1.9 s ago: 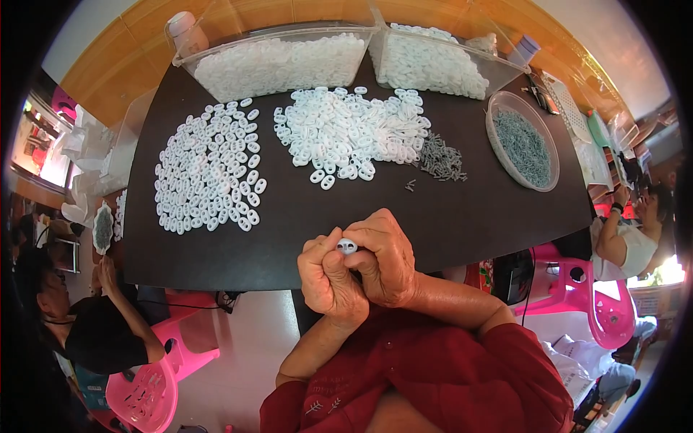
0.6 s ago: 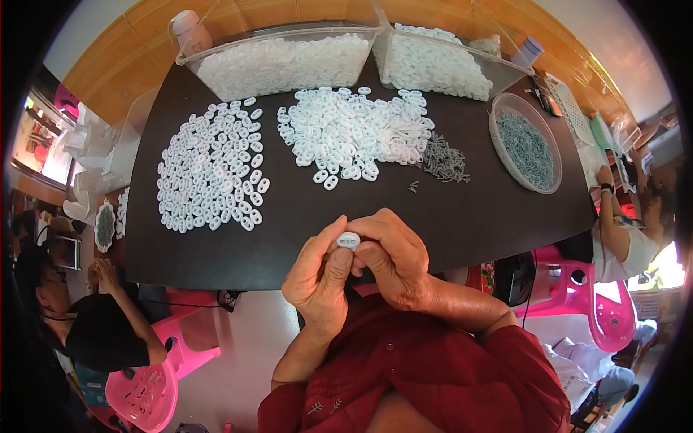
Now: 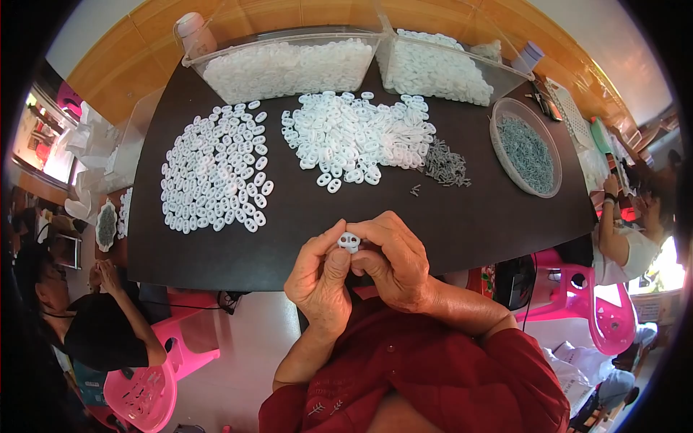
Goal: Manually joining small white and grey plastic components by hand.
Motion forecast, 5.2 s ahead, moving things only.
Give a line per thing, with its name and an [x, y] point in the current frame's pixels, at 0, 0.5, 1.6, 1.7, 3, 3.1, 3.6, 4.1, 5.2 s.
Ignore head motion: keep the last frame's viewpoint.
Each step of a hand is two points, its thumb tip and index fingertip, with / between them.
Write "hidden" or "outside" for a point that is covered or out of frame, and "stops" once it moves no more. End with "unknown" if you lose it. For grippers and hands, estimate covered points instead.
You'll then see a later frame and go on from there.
white oval two-hole cord lock: [349, 241] [352, 245] [363, 230] [367, 228] hidden hidden hidden hidden hidden
left hand: [344, 252]/[340, 227] [346, 255]/[342, 231] [351, 244]/[342, 211] [352, 242]/[341, 210] [296, 182]/[303, 165] [303, 186]/[310, 167] [339, 201]/[351, 187] [349, 199]/[358, 183] [345, 219]/[353, 198]
right hand: [355, 251]/[354, 227] [356, 249]/[357, 231] [375, 230]/[369, 219] [379, 225]/[374, 215] [440, 167]/[441, 159] [436, 173]/[437, 165] [407, 197]/[404, 183] [386, 202]/[384, 190] [385, 200]/[391, 194]

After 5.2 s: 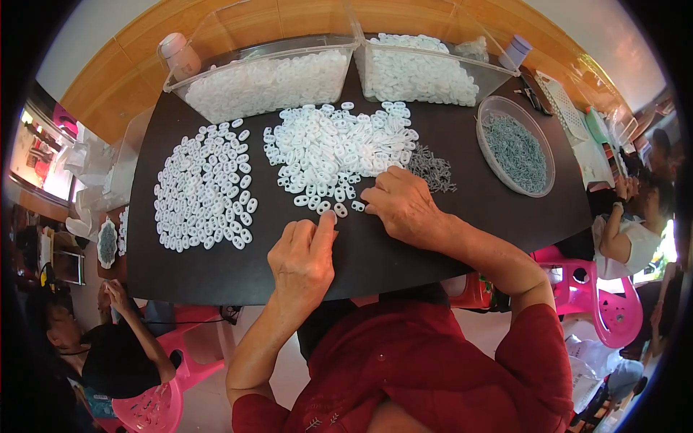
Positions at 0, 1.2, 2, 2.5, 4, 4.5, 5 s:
small grey metal spring: hidden hidden hidden hidden [399, 198] [387, 214] [374, 232]
left hand: [329, 232]/[334, 212] [353, 247]/[349, 236] [353, 248]/[354, 241] [358, 246]/[358, 240] unknown
right hand: [370, 210]/[375, 205] [363, 248]/[362, 249] [373, 250]/[374, 249] [411, 198]/[406, 192] [407, 193]/[407, 186] [399, 196]/[405, 198] [381, 235]/[379, 226]

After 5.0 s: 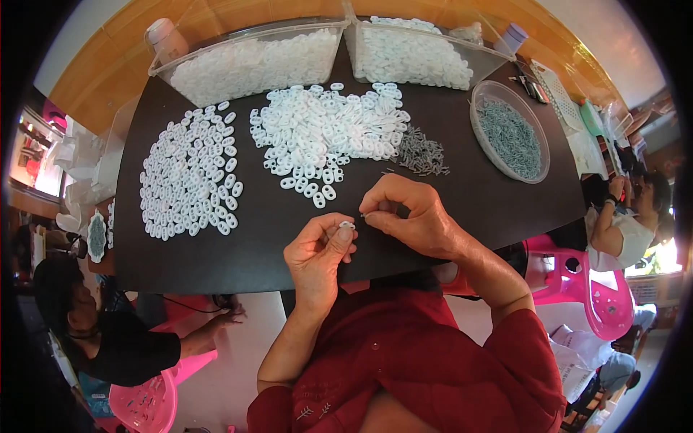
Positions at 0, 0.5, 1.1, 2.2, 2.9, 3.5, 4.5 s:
white plastic insert: [346, 225] [350, 229] [350, 234] [317, 229] [318, 227] [324, 223] [333, 226]
small grey metal spring: [363, 215] [357, 226] [355, 229] [324, 224] [326, 222] [332, 217] [338, 219]
white oval two-hole shell: [328, 193] [328, 193] [328, 193] [328, 193] [345, 198] [341, 206] [344, 207]
left hand: [348, 226]/[349, 220] [354, 231]/[353, 225] [355, 235]/[352, 229] [318, 230]/[318, 223] [320, 229]/[319, 222] [325, 224]/[326, 218] [336, 229]/[331, 213]
right hand: [371, 219]/[368, 210] [367, 229]/[365, 218] [361, 233]/[359, 222] [340, 196]/[342, 189] [347, 204]/[348, 193] [345, 199]/[344, 197] [355, 204]/[349, 197]

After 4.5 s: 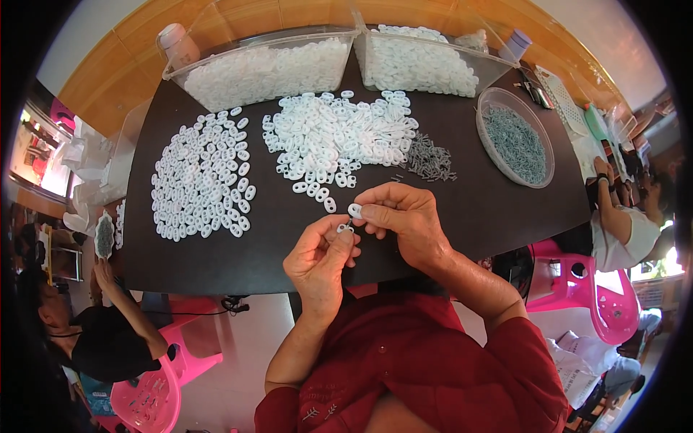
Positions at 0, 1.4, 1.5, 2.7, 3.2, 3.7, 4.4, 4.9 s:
white oval two-hole shell: [355, 210] [347, 222] [345, 222] [346, 228] [345, 231] [344, 234] [342, 240] [350, 231]
left hand: [347, 231]/[343, 216] [345, 231]/[340, 208] [344, 231]/[339, 208] [337, 235]/[336, 217] [341, 239]/[337, 217] [336, 239]/[337, 225] [333, 247]/[338, 232] [334, 239]/[336, 220]
right hand: [366, 207]/[360, 201] [357, 227]/[350, 216] [355, 231]/[349, 216] [350, 240]/[350, 216] [347, 243]/[348, 220] [346, 244]/[348, 224] [342, 248]/[349, 228] [354, 234]/[357, 221]

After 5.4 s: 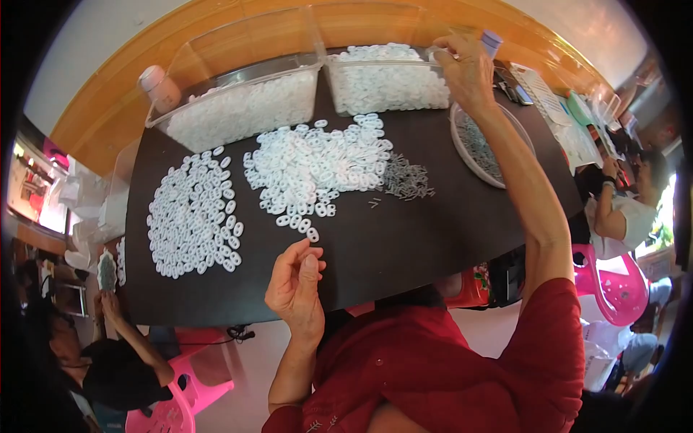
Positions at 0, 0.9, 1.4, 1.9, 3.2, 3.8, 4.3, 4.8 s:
white plastic insert: hidden hidden hidden [319, 264] [324, 258] [281, 258] [264, 257] [275, 253]
left hand: [309, 257]/[304, 242] [312, 255]/[309, 245] [317, 265]/[329, 264] [318, 261]/[319, 254] [328, 258]/[325, 249] [279, 260]/[278, 249] [260, 260]/[261, 250] [271, 256]/[271, 247]
right hand: [439, 52]/[440, 40] [336, 225]/[341, 223] [341, 276]/[338, 266] [375, 230]/[371, 221] [352, 241]/[350, 235] [344, 250]/[337, 243] [324, 254]/[316, 248] [318, 245]/[317, 243]

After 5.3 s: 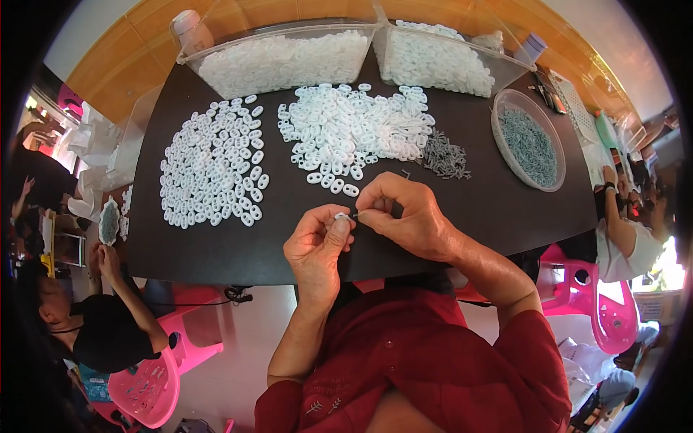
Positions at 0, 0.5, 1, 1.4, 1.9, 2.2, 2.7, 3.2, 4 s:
small grey metal spring: [353, 214] [355, 221] [355, 221] [354, 219] [353, 218] [348, 216] [339, 214] [336, 213] [348, 212]
white oval two-hole shell: [351, 191] [351, 191] [351, 191] [351, 191] [351, 191] [351, 191] [351, 191] [349, 194] [357, 220]
left hand: [345, 217]/[344, 211] [350, 224]/[351, 220] [356, 226]/[355, 223] [354, 226]/[352, 223] [349, 223]/[348, 215] [353, 226]/[352, 219] [336, 219]/[334, 211] [331, 220]/[330, 209] [342, 218]/[341, 211]
right hand: [365, 216]/[365, 205] [364, 223]/[362, 212] [360, 223]/[361, 214] [360, 222]/[360, 217] [358, 221]/[356, 212] [358, 221]/[358, 214] [372, 195]/[370, 181] [359, 199]/[365, 196] [362, 228]/[358, 210]

